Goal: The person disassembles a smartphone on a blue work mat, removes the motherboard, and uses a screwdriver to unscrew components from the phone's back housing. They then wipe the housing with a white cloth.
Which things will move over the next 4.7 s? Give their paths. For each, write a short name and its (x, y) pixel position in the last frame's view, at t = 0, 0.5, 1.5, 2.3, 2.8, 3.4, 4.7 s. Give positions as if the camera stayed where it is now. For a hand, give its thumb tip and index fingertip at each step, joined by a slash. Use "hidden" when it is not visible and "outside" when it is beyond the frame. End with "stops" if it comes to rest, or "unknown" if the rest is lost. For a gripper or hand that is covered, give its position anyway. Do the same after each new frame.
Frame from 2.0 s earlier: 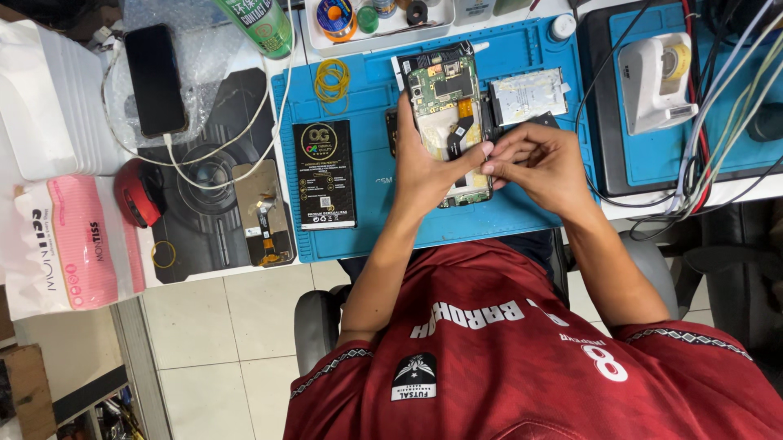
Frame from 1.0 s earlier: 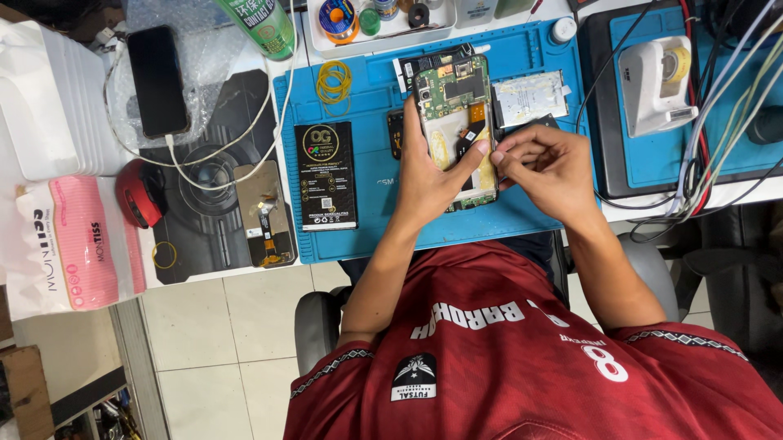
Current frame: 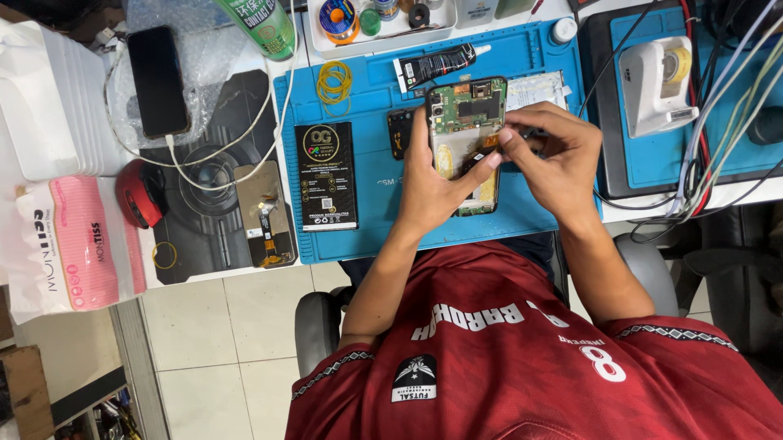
opened smartphone with exposed green motherboard: (465, 144) (471, 149) (474, 153) (478, 154) (481, 159) (486, 168) (483, 170)
left hand: (499, 156)/(461, 108) (503, 160)/(461, 112) (502, 169)/(465, 108) (502, 174)/(465, 117) (502, 178)/(465, 126) (505, 182)/(473, 134) (502, 184)/(470, 138)
right hand: (502, 132)/(503, 115) (510, 141)/(509, 125) (512, 148)/(515, 138) (513, 157)/(519, 146) (516, 165)/(516, 146) (519, 170)/(524, 154) (518, 172)/(518, 153)

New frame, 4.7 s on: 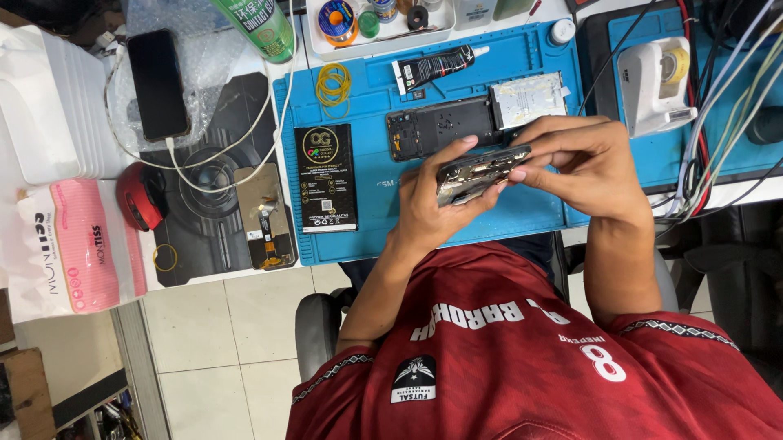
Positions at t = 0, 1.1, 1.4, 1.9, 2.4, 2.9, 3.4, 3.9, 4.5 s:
opened smartphone with exposed green motherboard: (481, 172) (479, 172) (480, 172) (479, 172) (478, 171) (477, 168) (475, 167) (470, 158) (470, 161)
left hand: (501, 186)/(468, 140) (502, 187)/(469, 140) (502, 185)/(470, 139) (500, 185)/(469, 140) (501, 184)/(466, 139) (499, 181)/(465, 137) (497, 179)/(465, 141) (500, 170)/(455, 121) (499, 166)/(458, 129)
right hand: (517, 174)/(516, 155) (518, 174)/(517, 154) (517, 171)/(518, 152) (515, 170)/(518, 150) (515, 171)/(517, 151) (512, 168)/(514, 149) (507, 167)/(512, 148) (511, 156)/(509, 142) (507, 164)/(509, 145)

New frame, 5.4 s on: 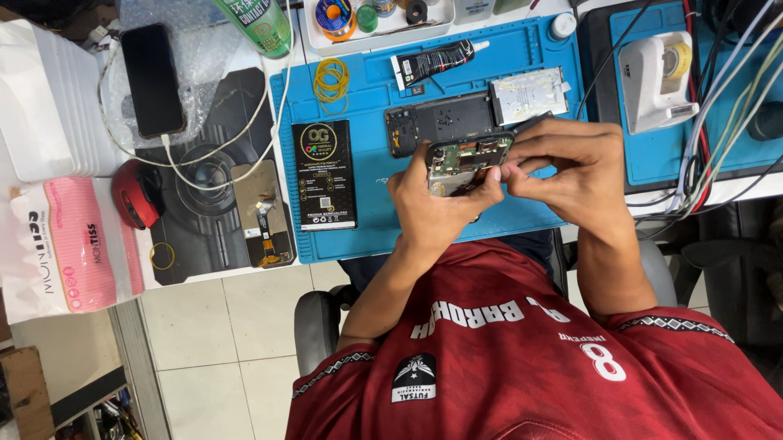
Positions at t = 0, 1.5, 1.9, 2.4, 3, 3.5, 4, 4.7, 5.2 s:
opened smartphone with exposed green motherboard: (469, 163) (488, 159) (491, 163) (492, 169) (480, 176) (479, 150) (480, 154) (469, 147) (427, 161)
left hand: (499, 170)/(459, 147) (523, 164)/(473, 146) (524, 169)/(473, 150) (527, 172)/(474, 152) (522, 172)/(471, 164) (514, 165)/(466, 132) (500, 166)/(466, 116) (466, 146)/(448, 102) (411, 162)/(390, 153)
right hand: (503, 167)/(505, 147) (533, 147)/(537, 130) (532, 149)/(540, 130) (529, 157)/(544, 131) (519, 167)/(534, 143) (527, 143)/(532, 125) (525, 133)/(531, 122) (502, 113)/(500, 98) (448, 211)/(458, 129)

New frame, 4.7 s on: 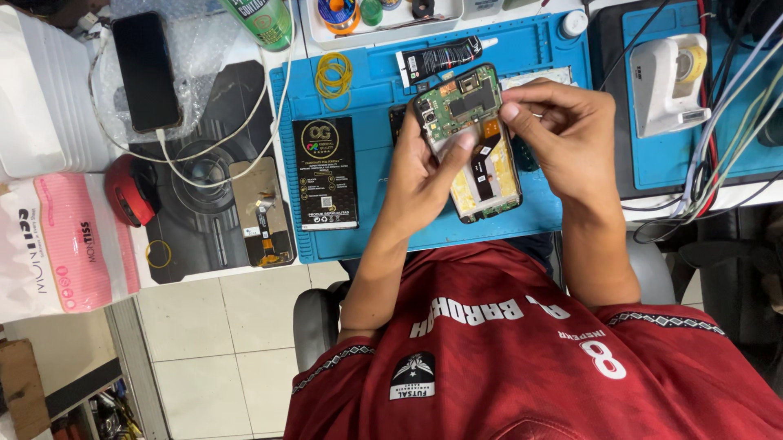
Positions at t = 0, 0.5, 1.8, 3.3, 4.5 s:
opened smartphone with exposed green motherboard: (472, 143) (428, 157) (441, 189) stops
left hand: (469, 141)/(452, 97) (412, 157)/(391, 147) (419, 223)/(386, 169) (425, 214)/(416, 179) (418, 200)/(415, 177)
right hand: (506, 109)/(505, 94) (449, 207)/(461, 124) (467, 218)/(457, 179) (448, 203)/(445, 179) (437, 201)/(432, 171)

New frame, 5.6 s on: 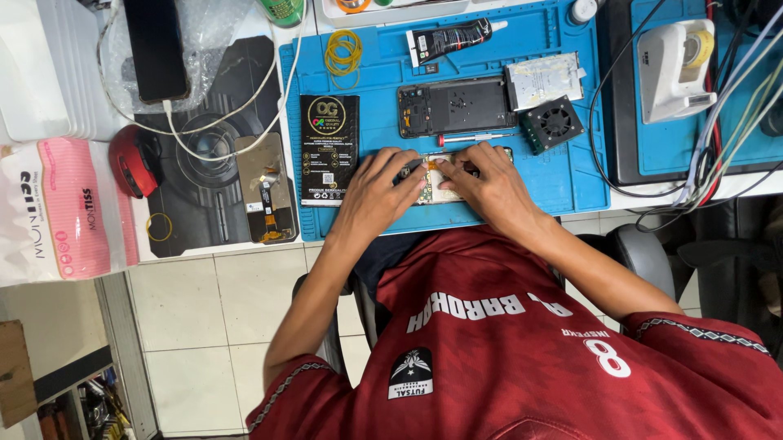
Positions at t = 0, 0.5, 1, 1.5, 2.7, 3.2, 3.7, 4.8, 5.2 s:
left hand: (423, 187)/(422, 169) (419, 188)/(420, 176) (420, 181)/(421, 177) (427, 191)/(424, 173) (426, 183)/(422, 177) (419, 168)/(416, 171) (423, 179)/(422, 173) (429, 182)/(422, 175) (429, 175)/(419, 177)

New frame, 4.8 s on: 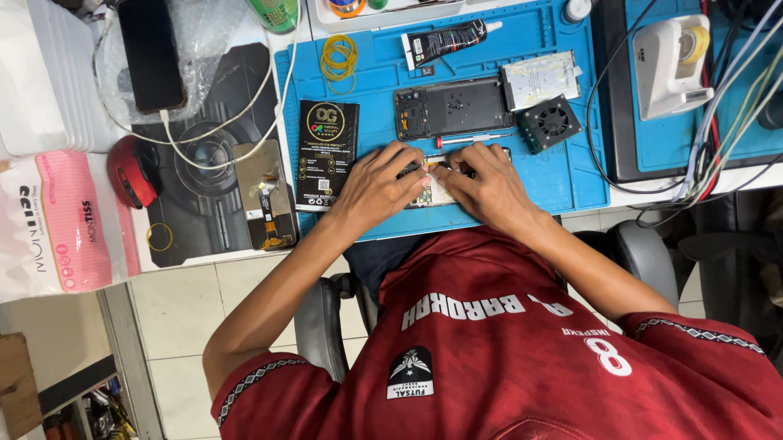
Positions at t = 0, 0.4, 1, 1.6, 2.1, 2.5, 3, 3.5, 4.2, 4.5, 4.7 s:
right hand: (445, 186)/(433, 173) (445, 187)/(433, 173) (443, 185)/(434, 170) (516, 171)/(517, 153) (512, 175)/(497, 155) (515, 178)/(500, 156) (516, 181)/(500, 158) (518, 180)/(501, 157) (515, 176)/(507, 155) (522, 170)/(512, 148) (522, 173)/(513, 150)

